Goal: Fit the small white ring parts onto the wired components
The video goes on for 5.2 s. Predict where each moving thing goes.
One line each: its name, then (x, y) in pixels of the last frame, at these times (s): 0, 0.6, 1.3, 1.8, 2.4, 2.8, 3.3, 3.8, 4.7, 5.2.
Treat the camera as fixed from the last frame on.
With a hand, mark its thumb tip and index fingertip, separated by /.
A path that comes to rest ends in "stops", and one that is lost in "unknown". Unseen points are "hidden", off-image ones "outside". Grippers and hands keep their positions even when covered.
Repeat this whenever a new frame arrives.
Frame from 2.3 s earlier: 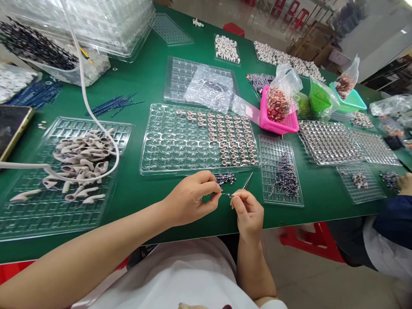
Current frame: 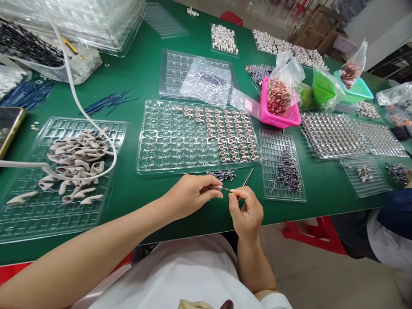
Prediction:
white earbud shell: (218, 187) (219, 191) (219, 193) (223, 191) (223, 192) (223, 193) (224, 193) (227, 190) (111, 143) (215, 199)
left hand: (223, 193)/(222, 190) (224, 195)/(224, 190) (223, 197)/(225, 187) (221, 193)/(225, 190) (222, 195)/(225, 191) (221, 196)/(225, 192) (221, 198)/(225, 192) (220, 192)/(222, 190) (103, 144)/(109, 156) (207, 201)/(206, 202)
right hand: (232, 196)/(230, 195) (229, 196)/(227, 197) (226, 198)/(222, 192) (228, 199)/(228, 192) (229, 198)/(229, 195) (228, 199)/(228, 195) (229, 198)/(228, 196) (233, 194)/(232, 200) (229, 198)/(225, 197) (222, 208)/(220, 201)

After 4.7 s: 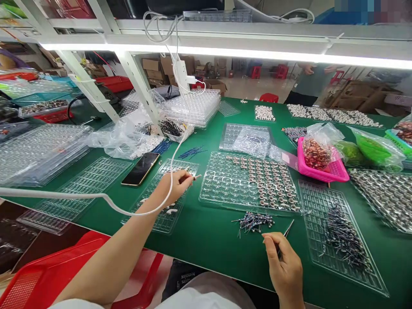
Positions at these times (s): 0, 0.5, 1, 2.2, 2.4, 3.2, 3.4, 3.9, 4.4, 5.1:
white earbud shell: (197, 177) (256, 237) (265, 234) (264, 235) (262, 234) hidden hidden hidden hidden hidden
left hand: (195, 177)/(193, 184) (249, 235)/(248, 238) (260, 230)/(261, 237) (257, 224)/(257, 235) (262, 235)/(263, 231) (192, 172)/(190, 168) (222, 171)/(223, 169) (237, 163)/(235, 159) (240, 162)/(238, 165) (254, 211)/(255, 211)
right hand: (269, 241)/(265, 240) (261, 250)/(261, 239) (272, 242)/(270, 238) (272, 243)/(271, 240) (267, 244)/(266, 239) (266, 244)/(262, 236) (265, 244)/(262, 236) (265, 243)/(261, 236) (267, 244)/(261, 237) (274, 246)/(270, 238)

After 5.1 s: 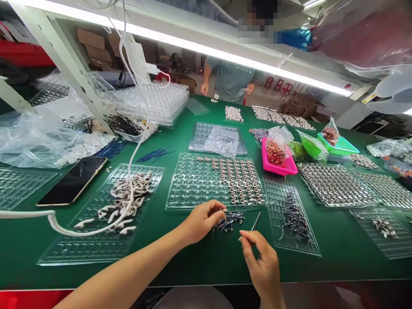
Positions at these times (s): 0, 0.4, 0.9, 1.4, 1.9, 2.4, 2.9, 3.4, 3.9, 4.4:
white earbud shell: (225, 210) (222, 210) (221, 210) (219, 213) hidden hidden hidden hidden hidden (225, 220)
thin dark wired component: hidden hidden hidden (228, 237) (231, 228) (231, 230) (231, 230) (233, 230) (238, 228) (238, 226)
left hand: (225, 212)/(226, 211) (221, 210)/(222, 209) (222, 210)/(225, 211) (221, 215)/(223, 216) (229, 227)/(226, 234) (230, 228)/(226, 236) (231, 226)/(225, 233) (226, 228)/(225, 236) (225, 221)/(222, 228) (226, 222)/(232, 221)
right hand: (244, 241)/(240, 235) (242, 232)/(238, 229) (233, 235)/(230, 235) (236, 239)/(234, 242) (236, 238)/(234, 232) (235, 236)/(235, 229) (236, 237)/(235, 233) (240, 235)/(238, 235) (246, 233)/(244, 234) (247, 233)/(246, 231)

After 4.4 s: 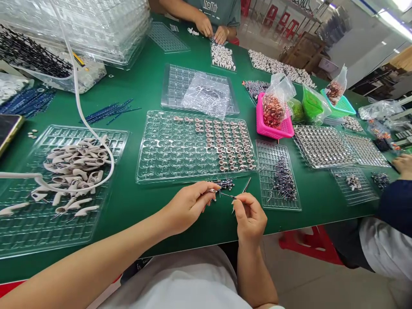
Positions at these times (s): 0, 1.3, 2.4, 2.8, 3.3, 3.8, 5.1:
white earbud shell: (213, 191) (213, 195) (214, 197) (215, 199) (218, 201) (218, 200) (223, 198)
thin dark wired component: (228, 196) (222, 197) (222, 198) (220, 199) hidden hidden hidden
left hand: (214, 194)/(221, 190) (214, 199)/(218, 193) (215, 199)/(219, 195) (216, 200)/(220, 197) (217, 202)/(222, 199) (218, 203)/(222, 196) (217, 200)/(220, 200)
right hand: (237, 202)/(236, 200) (228, 203)/(226, 203) (226, 202)/(225, 202) (224, 202)/(222, 202) (224, 205)/(221, 201) (224, 205)/(221, 201) (230, 202)/(229, 208)

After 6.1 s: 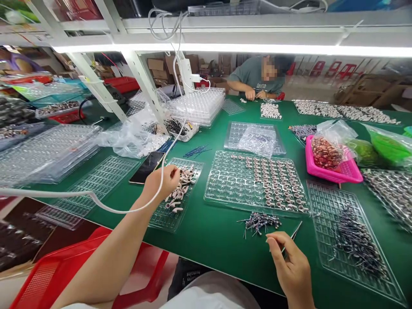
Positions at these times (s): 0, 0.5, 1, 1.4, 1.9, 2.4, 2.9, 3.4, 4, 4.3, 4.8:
thin dark wired component: hidden hidden hidden hidden (261, 234) (270, 231) (264, 233) stops
left hand: (177, 172)/(176, 176) (236, 171)/(238, 168) (251, 166)/(247, 165) (258, 197)/(253, 197) (256, 214)/(256, 217) (253, 218)/(256, 223) (263, 229)/(259, 236) (261, 233)/(257, 237) (262, 232)/(257, 236) (262, 232)/(256, 236) (258, 229)/(253, 235)
right hand: (271, 241)/(268, 241) (271, 240)/(266, 244) (270, 239)/(266, 243) (284, 243)/(280, 241) (266, 237)/(264, 239) (282, 244)/(274, 236) (271, 243)/(269, 237) (268, 243)/(267, 235) (268, 243)/(267, 239) (272, 241)/(269, 240) (274, 242)/(272, 242)

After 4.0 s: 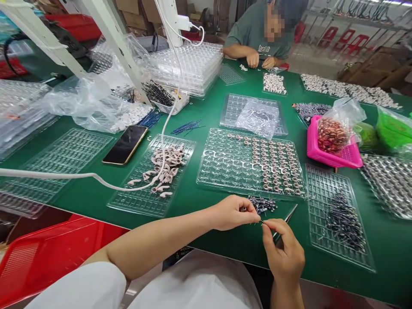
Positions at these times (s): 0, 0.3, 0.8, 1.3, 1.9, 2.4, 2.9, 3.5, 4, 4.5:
white earbud shell: hidden hidden hidden (249, 204) (253, 208) (254, 211) (254, 211) (256, 216) (260, 218) (260, 220)
thin dark wired component: (261, 221) (263, 221) (263, 221) (268, 217) (267, 215) (265, 215) (263, 216) (260, 218) hidden hidden
left hand: (261, 219)/(254, 222) (262, 220)/(254, 223) (257, 217)/(251, 221) (254, 206)/(256, 208) (253, 213)/(261, 210) (255, 216)/(260, 210) (256, 215)/(260, 212) (255, 217)/(261, 216) (257, 220)/(264, 217) (257, 220)/(265, 219)
right hand: (265, 228)/(264, 225) (269, 227)/(266, 226) (271, 228)/(269, 227) (278, 225)/(275, 223) (276, 225)/(274, 223) (272, 224)/(270, 222) (270, 224)/(267, 223) (266, 223)/(263, 220) stops

